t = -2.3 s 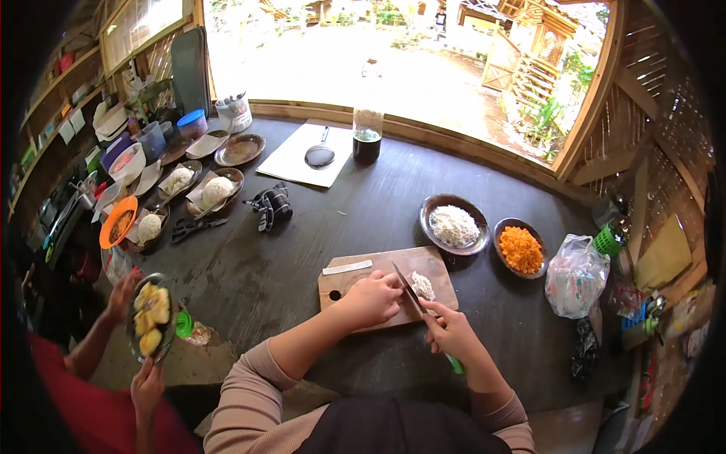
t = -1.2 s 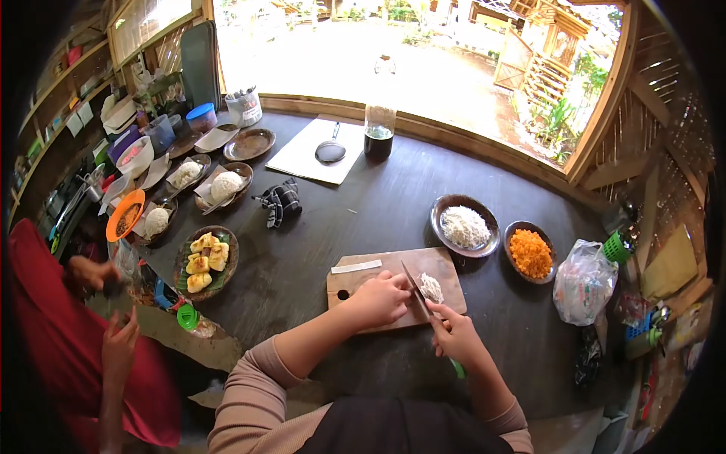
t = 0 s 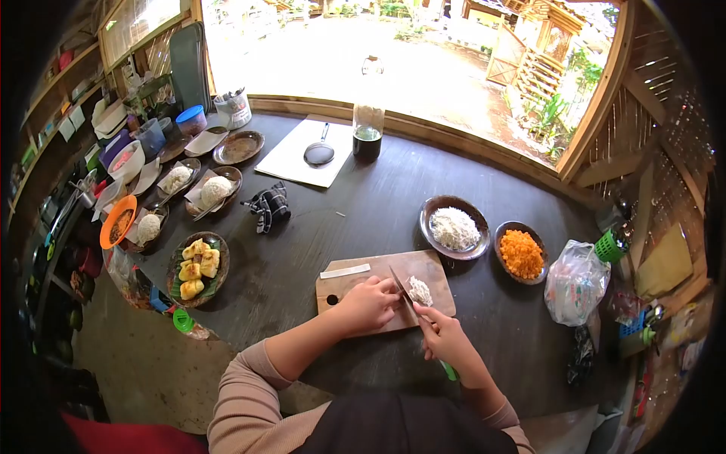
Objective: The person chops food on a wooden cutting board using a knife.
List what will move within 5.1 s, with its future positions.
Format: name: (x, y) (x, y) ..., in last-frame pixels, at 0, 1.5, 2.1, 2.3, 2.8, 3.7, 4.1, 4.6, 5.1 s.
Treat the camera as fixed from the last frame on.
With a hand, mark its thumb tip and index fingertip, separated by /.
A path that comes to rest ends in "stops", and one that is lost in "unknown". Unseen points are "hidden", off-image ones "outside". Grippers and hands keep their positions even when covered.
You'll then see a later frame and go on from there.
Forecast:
right hand: (422, 321)/(413, 305) (416, 317)/(409, 303) (420, 319)/(415, 302) (423, 318)/(418, 303) (428, 323)/(425, 304) (419, 334)/(417, 312) stops

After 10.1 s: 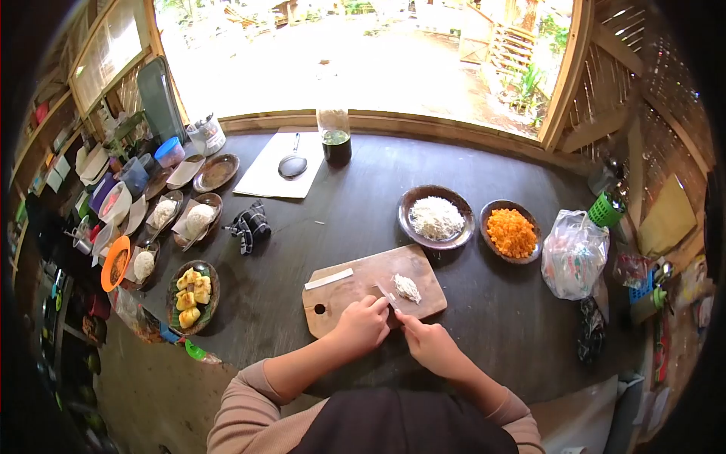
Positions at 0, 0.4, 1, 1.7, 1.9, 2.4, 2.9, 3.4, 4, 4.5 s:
green-handled knife: (398, 313) (401, 316) (402, 317) (400, 317) (396, 312) (400, 315) (398, 315) (397, 315) (401, 312) (418, 307)
left hand: (385, 325)/(381, 314) (383, 325)/(379, 315) (383, 325)/(379, 315) (382, 325)/(378, 316) (383, 325)/(378, 316) (383, 325)/(378, 316) (382, 326)/(379, 316) (381, 328)/(378, 317) (381, 321)/(380, 309) (384, 311)/(387, 296)
right hand: (404, 328)/(398, 311) (408, 336)/(401, 319) (409, 336)/(401, 318) (409, 336)/(400, 317) (404, 329)/(396, 309) (410, 338)/(401, 319) (410, 337)/(402, 319) (409, 333)/(399, 314) (411, 330)/(402, 313) (426, 319)/(418, 298)

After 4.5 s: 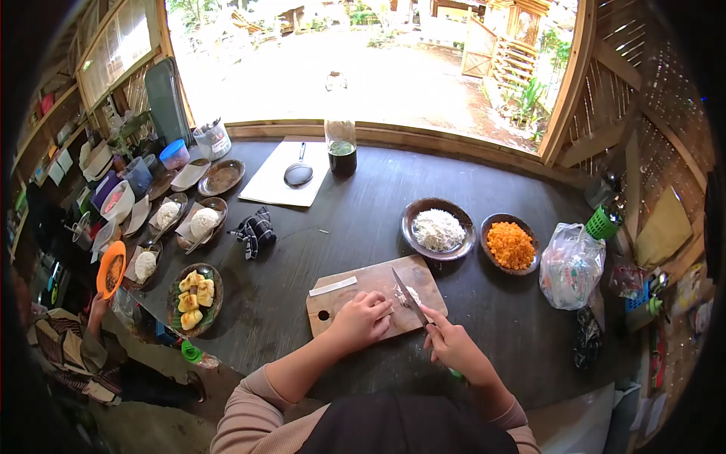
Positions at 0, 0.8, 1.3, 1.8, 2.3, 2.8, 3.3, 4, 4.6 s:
green-handled knife: (421, 314) (406, 324) (401, 324) (399, 324) (399, 321) (397, 321) (401, 323) stops
left hand: (387, 318)/(390, 303) (384, 315)/(387, 309) (386, 329)/(385, 320) stops
right hand: (428, 326)/(421, 306) (416, 339)/(409, 318) (408, 345)/(402, 326) (405, 343)/(400, 325) (406, 340)/(400, 320) (405, 339)/(399, 322) (408, 342)/(401, 324) (410, 338)/(402, 319) (413, 344)/(406, 325)

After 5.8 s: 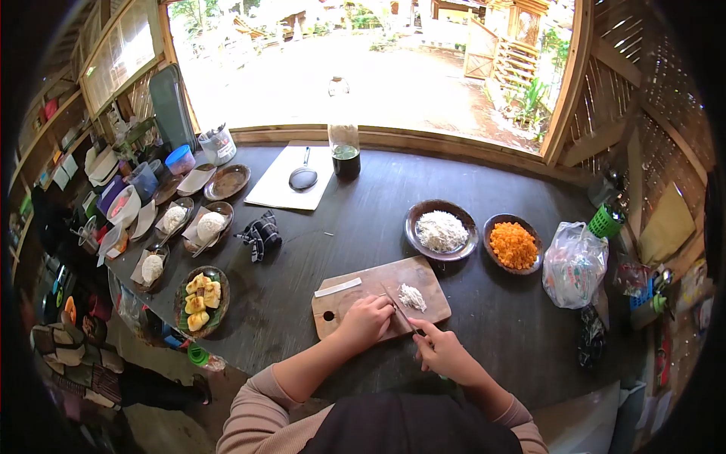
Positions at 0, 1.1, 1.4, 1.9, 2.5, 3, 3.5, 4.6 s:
left hand: (386, 318)/(389, 311) (390, 326)/(389, 319) (389, 330)/(388, 323) (389, 329)/(388, 320) (389, 330)/(386, 324) (390, 330)/(388, 322) (390, 329)/(386, 324) (389, 335)/(384, 328)

